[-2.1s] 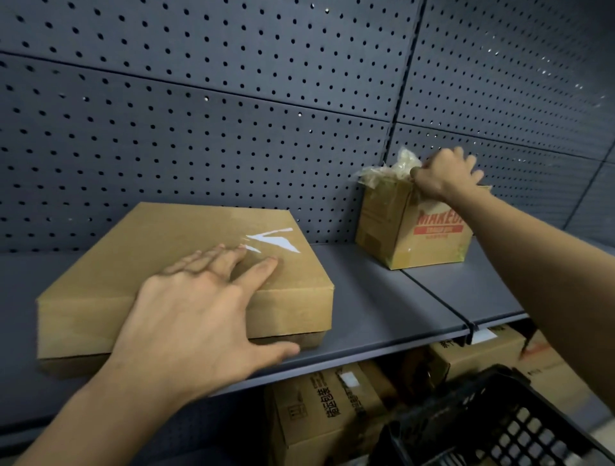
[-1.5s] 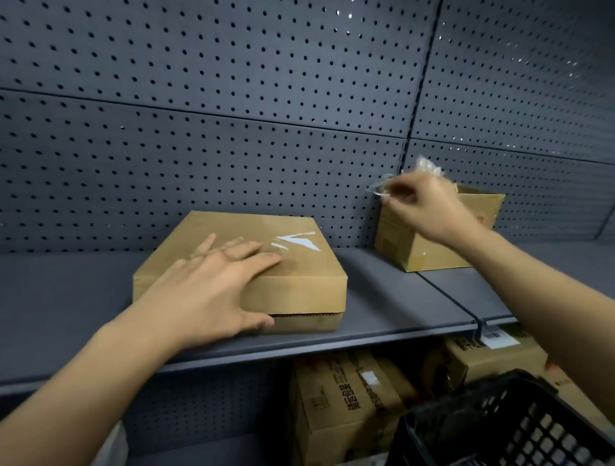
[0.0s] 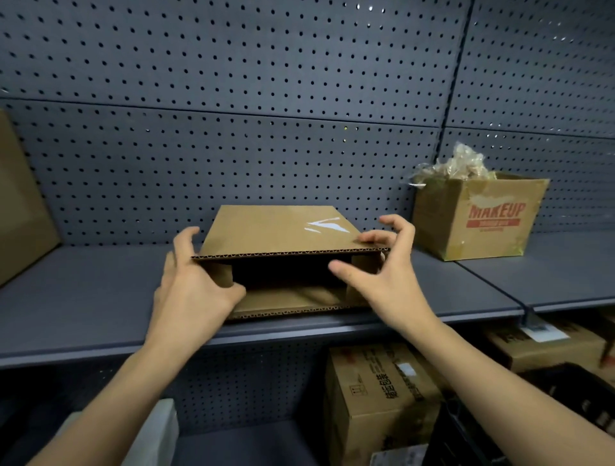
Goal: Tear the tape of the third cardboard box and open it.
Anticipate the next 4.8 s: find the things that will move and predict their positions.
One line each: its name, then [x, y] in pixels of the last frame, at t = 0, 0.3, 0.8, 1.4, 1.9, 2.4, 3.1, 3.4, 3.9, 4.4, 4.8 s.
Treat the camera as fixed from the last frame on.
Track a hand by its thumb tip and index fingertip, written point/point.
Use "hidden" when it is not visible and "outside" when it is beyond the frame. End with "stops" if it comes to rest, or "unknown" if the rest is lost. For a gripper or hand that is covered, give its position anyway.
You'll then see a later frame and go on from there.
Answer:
flat cardboard box with white label remnants: [286, 255] [285, 260] [285, 257] [278, 259] [250, 267] [275, 204] [287, 180] [291, 171] [299, 256] [287, 271] [282, 269]
left hand: [239, 284]/[200, 227] [225, 290]/[211, 234] [197, 296]/[219, 235] [262, 250]/[243, 208] [212, 230]/[171, 242] [233, 202]/[200, 192] [183, 143]/[200, 159] [141, 52]/[213, 101] [176, 259]/[218, 227] [193, 304]/[229, 249] [270, 323]/[263, 259]
right hand: [335, 262]/[373, 223] [347, 270]/[382, 214] [391, 279]/[367, 250] [377, 287]/[363, 247] [333, 226]/[342, 248] [339, 189]/[343, 175] [407, 138]/[381, 153] [406, 85]/[372, 135] [408, 220]/[377, 208] [392, 273]/[377, 244] [355, 305]/[345, 258]

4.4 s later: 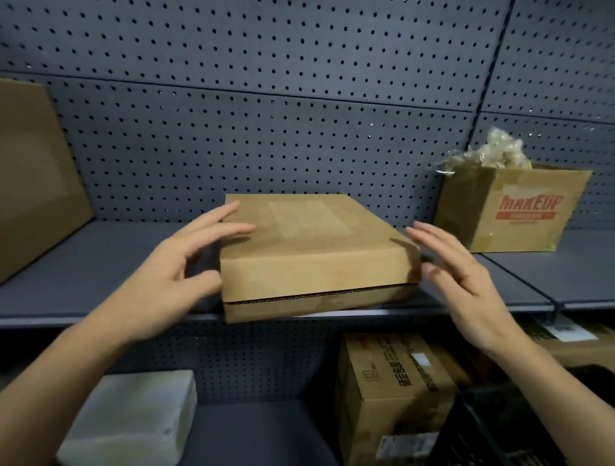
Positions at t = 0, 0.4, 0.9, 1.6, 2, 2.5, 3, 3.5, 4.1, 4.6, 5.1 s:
flat cardboard box with white label remnants: [312, 252] [307, 251] [307, 257] [304, 255] [328, 258] [338, 270] [324, 273] [324, 272] [328, 268] [403, 254] outside
left hand: [222, 278]/[257, 227] [295, 300]/[288, 239] [280, 239]/[256, 251] [244, 277]/[223, 185] [241, 288]/[307, 256] [306, 282]/[322, 261] [301, 295]/[288, 248] [289, 266]/[290, 254] [285, 266]/[261, 239] [344, 252]/[301, 201] [587, 331]/[544, 249]
right hand: [418, 260]/[403, 229] [379, 289]/[370, 242] [375, 235]/[386, 241] [369, 272]/[374, 210] [437, 287]/[407, 261] [442, 278]/[424, 290] [364, 269]/[357, 245] [361, 269]/[355, 252] [368, 255]/[391, 236] [457, 256]/[486, 208] outside

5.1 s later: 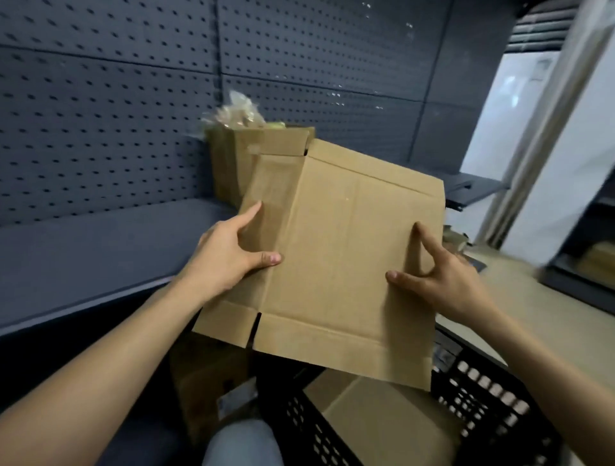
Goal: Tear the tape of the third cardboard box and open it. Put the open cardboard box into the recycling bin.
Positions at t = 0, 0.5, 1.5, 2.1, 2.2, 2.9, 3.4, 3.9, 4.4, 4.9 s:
flat cardboard box with white label remnants: [332, 259] [390, 376] [368, 421] [368, 428] [369, 430] [372, 393] hidden hidden hidden hidden
left hand: [284, 256]/[259, 198] [357, 350]/[349, 301] [336, 394]/[339, 356] [343, 412]/[360, 376] [341, 405]/[359, 377] [306, 284]/[303, 286] outside unknown
right hand: [387, 271]/[420, 219] [437, 395]/[475, 361] outside/[424, 426] [421, 452]/[408, 415] [420, 457]/[407, 417] [350, 287]/[352, 287] [95, 232]/[132, 201] outside unknown

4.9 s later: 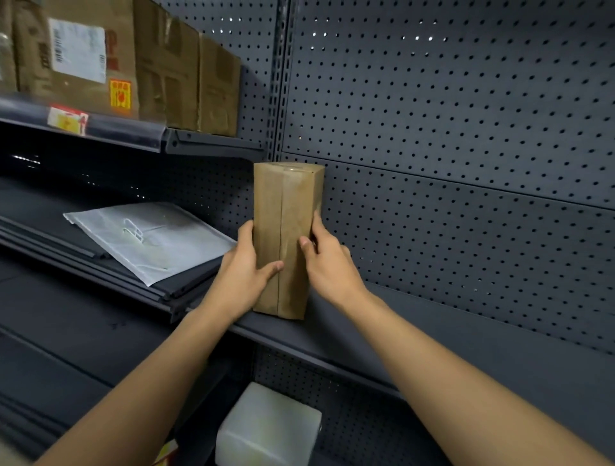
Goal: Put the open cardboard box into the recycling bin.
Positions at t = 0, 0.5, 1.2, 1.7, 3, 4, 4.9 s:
plain taped cardboard box: [286, 238] [395, 256] [471, 310] [454, 336] [464, 328] stops
left hand: [282, 262]/[258, 220] [393, 285]/[393, 230] [443, 337]/[491, 297] outside/[526, 334] [558, 408]/[507, 337] [549, 400]/[504, 332] [555, 399]/[510, 329]
right hand: [302, 235]/[314, 204] [436, 277]/[450, 248] [602, 348]/[594, 336] [585, 397]/outside [593, 410]/[608, 364] [597, 410]/[614, 369] outside

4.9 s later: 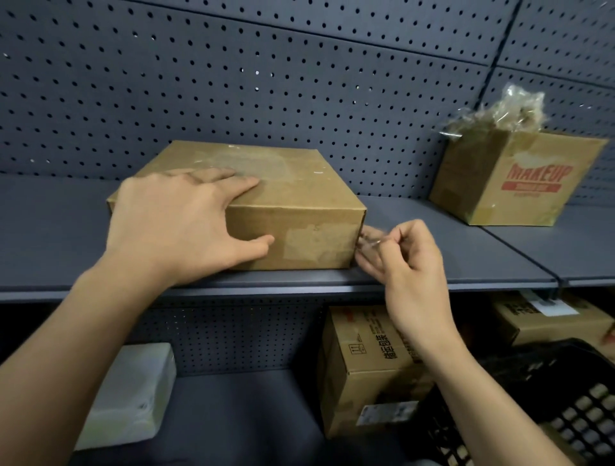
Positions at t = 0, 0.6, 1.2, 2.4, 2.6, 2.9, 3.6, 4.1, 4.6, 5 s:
plain taped cardboard box: [245, 200] [245, 200] [249, 201] [244, 205] [244, 206] [243, 203] [243, 201] [236, 202] [243, 207] [237, 210]
clear packing tape strip: [371, 242] [386, 245] [377, 235] [367, 224] [373, 230] [377, 223] [345, 211] [346, 214] [388, 209] [392, 215]
left hand: [280, 232]/[253, 178] [276, 232]/[259, 171] [273, 234]/[261, 169] [335, 239]/[302, 182] [331, 237]/[299, 181] [322, 239]/[298, 180] [298, 246]/[288, 181] [343, 224]/[286, 191] [302, 233]/[287, 186] [267, 241]/[269, 193]
right hand: [382, 237]/[390, 250] [411, 242]/[404, 212] [370, 245]/[381, 241] [397, 218]/[381, 220] [407, 216]/[389, 215] [405, 219]/[396, 209] [348, 214]/[351, 206] [344, 219]/[339, 215] [412, 215]/[405, 202] [362, 220]/[387, 210]

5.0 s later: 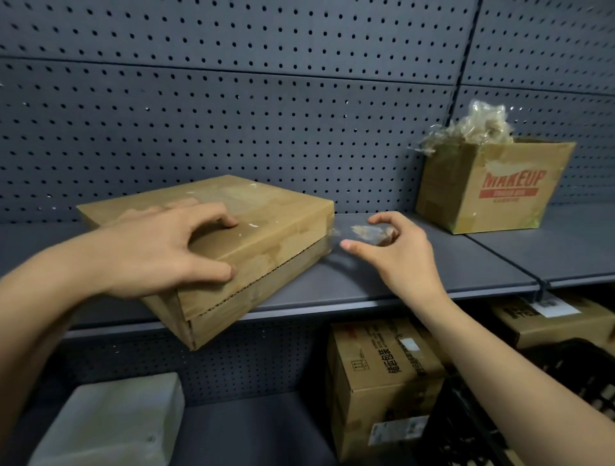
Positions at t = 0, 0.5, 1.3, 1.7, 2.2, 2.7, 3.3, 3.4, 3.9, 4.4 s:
plain taped cardboard box: [216, 245] [209, 246] [194, 240] [192, 240] [189, 238] [220, 231] [222, 239] [220, 238] [207, 246] [215, 249]
clear packing tape strip: [369, 233] [336, 234] [336, 255] [357, 237] [343, 260] [339, 249] [322, 262] [323, 263] [341, 264] [333, 281]
left hand: [242, 272]/[248, 226] [236, 267]/[231, 231] [263, 263]/[263, 198] [243, 269]/[255, 200] [250, 264]/[255, 195] [284, 249]/[276, 193] [192, 239]/[211, 214] [175, 250]/[199, 224] [191, 286]/[213, 226] [291, 282]/[275, 226]
right hand: [341, 241]/[366, 229] [339, 236]/[328, 222] [343, 248]/[331, 246] [372, 234]/[366, 230] [349, 252]/[329, 263] [336, 254]/[325, 243] [310, 261]/[302, 275] [302, 270]/[304, 277] [343, 263]/[319, 261] [318, 296]/[309, 287]

